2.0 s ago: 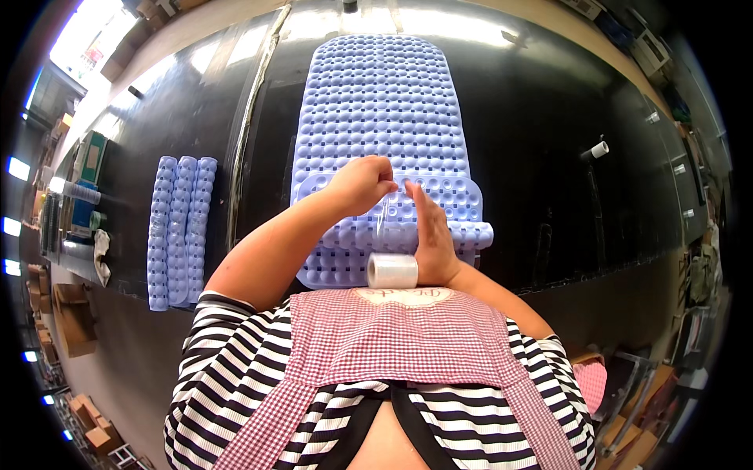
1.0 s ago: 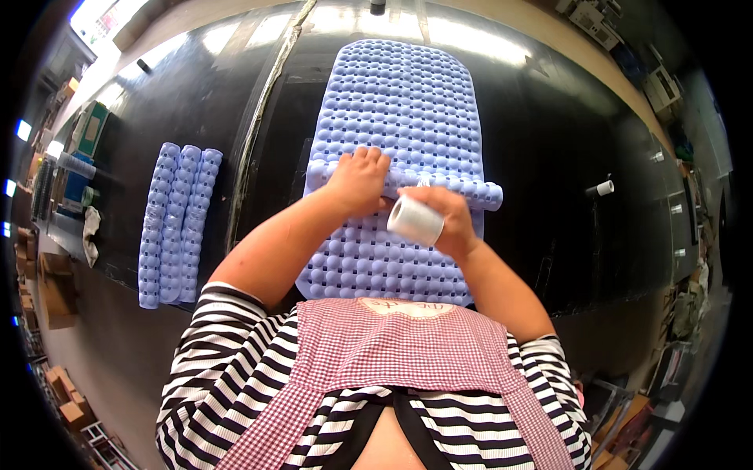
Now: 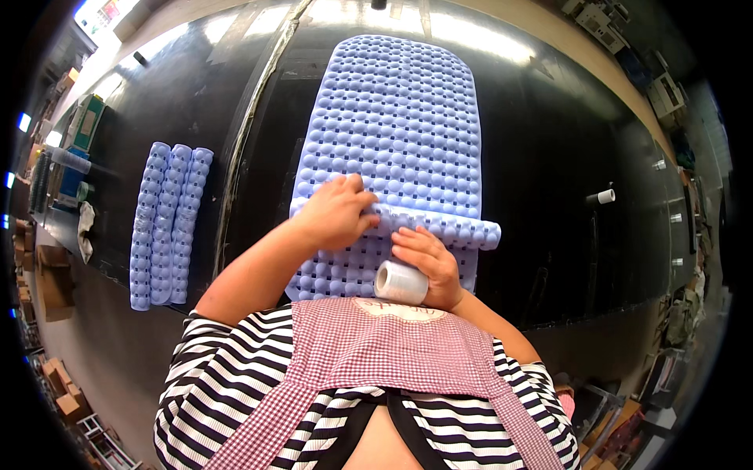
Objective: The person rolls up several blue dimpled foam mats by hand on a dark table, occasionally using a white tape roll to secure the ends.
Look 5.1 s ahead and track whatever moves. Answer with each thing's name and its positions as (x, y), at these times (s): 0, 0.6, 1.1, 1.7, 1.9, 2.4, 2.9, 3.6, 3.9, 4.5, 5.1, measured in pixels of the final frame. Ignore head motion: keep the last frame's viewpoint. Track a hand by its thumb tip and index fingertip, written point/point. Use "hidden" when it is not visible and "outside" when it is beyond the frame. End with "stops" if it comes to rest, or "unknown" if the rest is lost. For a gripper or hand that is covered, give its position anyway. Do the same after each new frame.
white roll of wrapping tape: (401, 282) (417, 119) (407, 225) (411, 138) (403, 172) (508, 243) (527, 250) (528, 258) stops
blue dimpled mat: (395, 220) (404, 151) (389, 187) (381, 183) (379, 161) (240, 153) (201, 219) (192, 252) stops
blue dimpled mat: (392, 159) (392, 159) (392, 159) (392, 159) (392, 159) (392, 159) (392, 159) (390, 209) (393, 280) (416, 123) (412, 213)
left hand: (373, 219)/(371, 202) (379, 185)/(394, 156) (376, 205)/(374, 185) (377, 216)/(385, 184) (380, 173)/(389, 139) (280, 162)/(256, 144) (216, 245)/(196, 220) (309, 260)/(294, 226) (266, 252)/(271, 233) outside (341, 312)/(351, 297)
right hand: (392, 279)/(395, 250) (417, 114)/(411, 114) (398, 227)/(396, 201) (410, 133)/(405, 131) (401, 168)/(396, 155) (513, 234)/(511, 228) (540, 246)/(532, 255) (462, 270)/(473, 264) (546, 267)/(545, 258) (608, 45)/(574, 30) (437, 320)/(437, 290)

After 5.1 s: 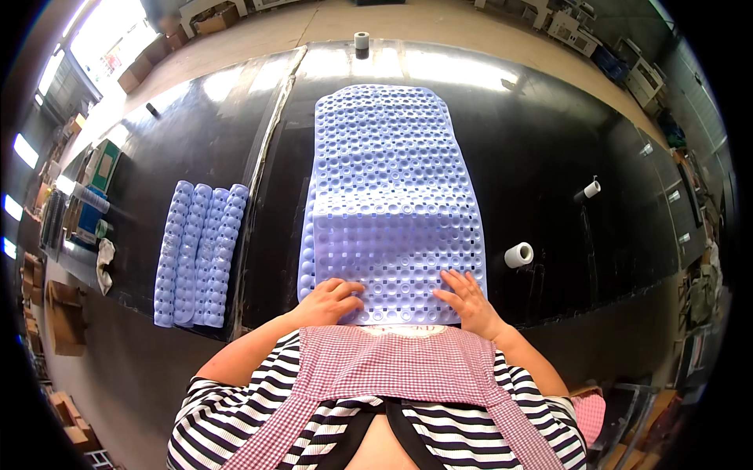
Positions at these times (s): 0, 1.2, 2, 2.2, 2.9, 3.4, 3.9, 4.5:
blue dimpled mat: (394, 206) (379, 220) (374, 218) (373, 216) (376, 203) (369, 191) (377, 165) (384, 162)
left hand: (353, 324)/(361, 309) (327, 302)/(332, 297) (336, 293)/(352, 279) (336, 291)/(351, 280) (343, 271)/(339, 264) (348, 276)/(358, 249) (382, 188)/(364, 158) (367, 200)/(367, 181)
right hand: (443, 325)/(438, 295) (434, 302)/(437, 302) (429, 294)/(423, 283) (432, 291)/(429, 282) (429, 274)/(434, 269) (431, 284)/(426, 260) (421, 190)/(422, 175) (400, 204)/(400, 175)

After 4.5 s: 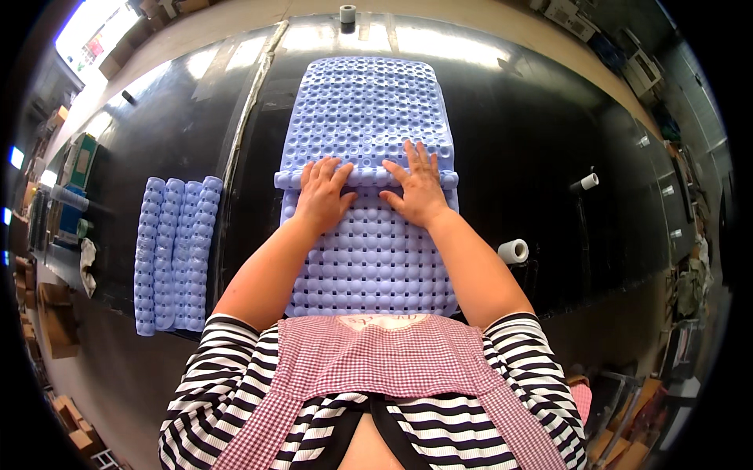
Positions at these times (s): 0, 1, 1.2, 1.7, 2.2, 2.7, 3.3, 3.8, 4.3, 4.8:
blue dimpled mat: (367, 153) (370, 184) (371, 165) (382, 160) (372, 203) (371, 177) (375, 170) (377, 208) (380, 206) (380, 228)
left hand: (349, 190)/(349, 170) (384, 176)/(382, 150) (384, 190)/(385, 178) (377, 190)/(389, 167) (376, 253)/(392, 230) (384, 163)/(384, 141) (372, 191)/(380, 169) (389, 227)/(393, 206) (375, 224)/(391, 198) (367, 241)/(392, 223)
right hand: (385, 194)/(386, 162) (395, 227)/(396, 202) (396, 204)/(398, 176) (408, 194)/(411, 172) (416, 249)/(419, 225) (391, 207)/(396, 176) (388, 196)/(390, 166) (399, 205)/(398, 176) (525, 198)/(526, 187) (518, 242)/(518, 236)

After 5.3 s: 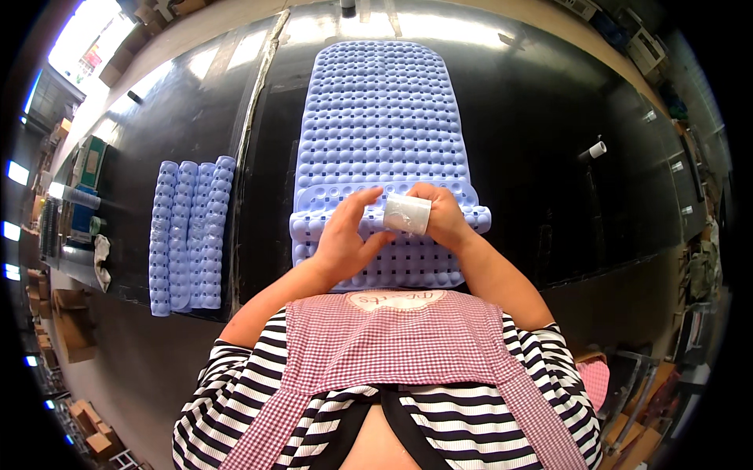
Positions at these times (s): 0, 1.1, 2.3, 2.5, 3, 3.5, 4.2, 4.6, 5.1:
white roll of wrapping tape: (407, 214) (398, 167) (398, 156) (400, 236) (388, 101) (401, 211) (388, 106) (391, 189) (534, 228)
blue dimpled mat: (388, 219) (390, 196) (387, 150) (389, 182) (382, 131) (382, 173) (383, 142) (379, 126) (193, 206)
left hand: (391, 238)/(382, 195) (362, 228)/(369, 200) (369, 173)/(368, 147) (373, 188)/(368, 174) (368, 167)/(373, 137) (372, 200)/(366, 173) (369, 177)/(372, 142) (380, 138)/(367, 122) (212, 228)/(187, 218)
right hand: (400, 209)/(403, 211) (391, 160)/(389, 150) (391, 163)/(388, 148) (398, 241)/(391, 215) (388, 99)/(381, 102) (395, 222)/(387, 192) (388, 105)/(383, 107) (386, 182)/(375, 183) (541, 226)/(539, 225)

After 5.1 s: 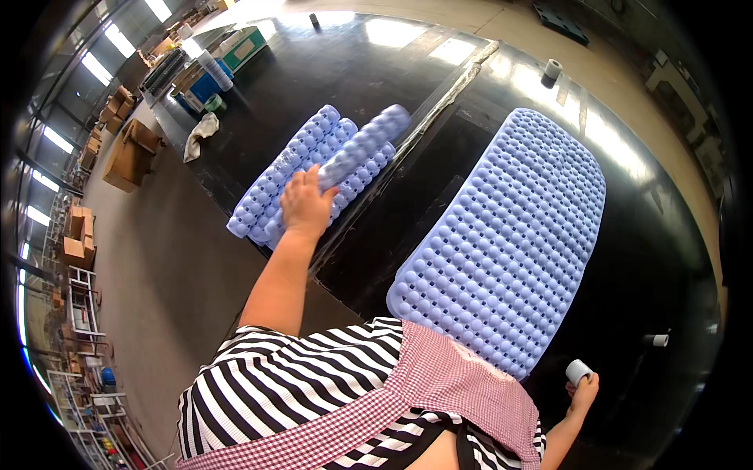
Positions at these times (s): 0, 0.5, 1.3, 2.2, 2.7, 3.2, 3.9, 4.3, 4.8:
blue dimpled mat: (337, 168) (322, 184) stops
blue dimpled mat: (512, 241) (512, 241) (526, 255) (507, 225) (515, 233) (514, 242) (511, 250) (510, 249) (513, 244)
left hand: (334, 194)/(317, 169) (394, 257)/(391, 232) (424, 252)/(447, 241) (489, 184)/(516, 154) (424, 303)/(438, 299) (428, 322)/(436, 316) (418, 325)/(436, 315) (430, 302)/(437, 296) (442, 296)/(440, 289)
right hand: (583, 374)/(582, 372) (541, 360)/(558, 350) (577, 346)/(578, 332) (527, 294)/(540, 261) (502, 349)/(504, 340) (502, 361)/(505, 364) (497, 364)/(497, 355) (503, 354)/(508, 351) (508, 344)/(517, 341)

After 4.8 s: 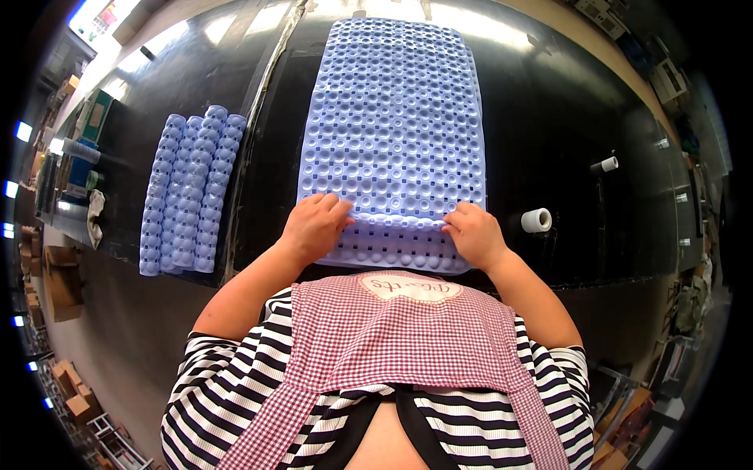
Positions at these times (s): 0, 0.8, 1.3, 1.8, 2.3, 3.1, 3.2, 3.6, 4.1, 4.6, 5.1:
blue dimpled mat: (394, 139) (387, 115) (389, 102) (398, 96) (394, 143) (399, 112) (399, 112) (392, 170) (393, 140) (397, 130) (392, 182)
left hand: (349, 221)/(343, 216) (386, 187)/(367, 141) (379, 124)/(378, 114) (374, 137)/(380, 115) (379, 195)/(383, 179) (397, 146)/(392, 110) (394, 146)/(396, 112) (385, 215)/(387, 189) (392, 131)/(394, 119) (388, 152)/(395, 121) (316, 183)/(315, 182)
right hand: (445, 232)/(451, 226) (430, 184)/(442, 143) (416, 189)/(421, 153) (427, 142)/(425, 113) (438, 199)/(443, 181) (416, 142)/(424, 113) (423, 147)/(428, 125) (424, 210)/(426, 193) (414, 180)/(420, 146) (412, 151)/(423, 123) (477, 221)/(474, 208)

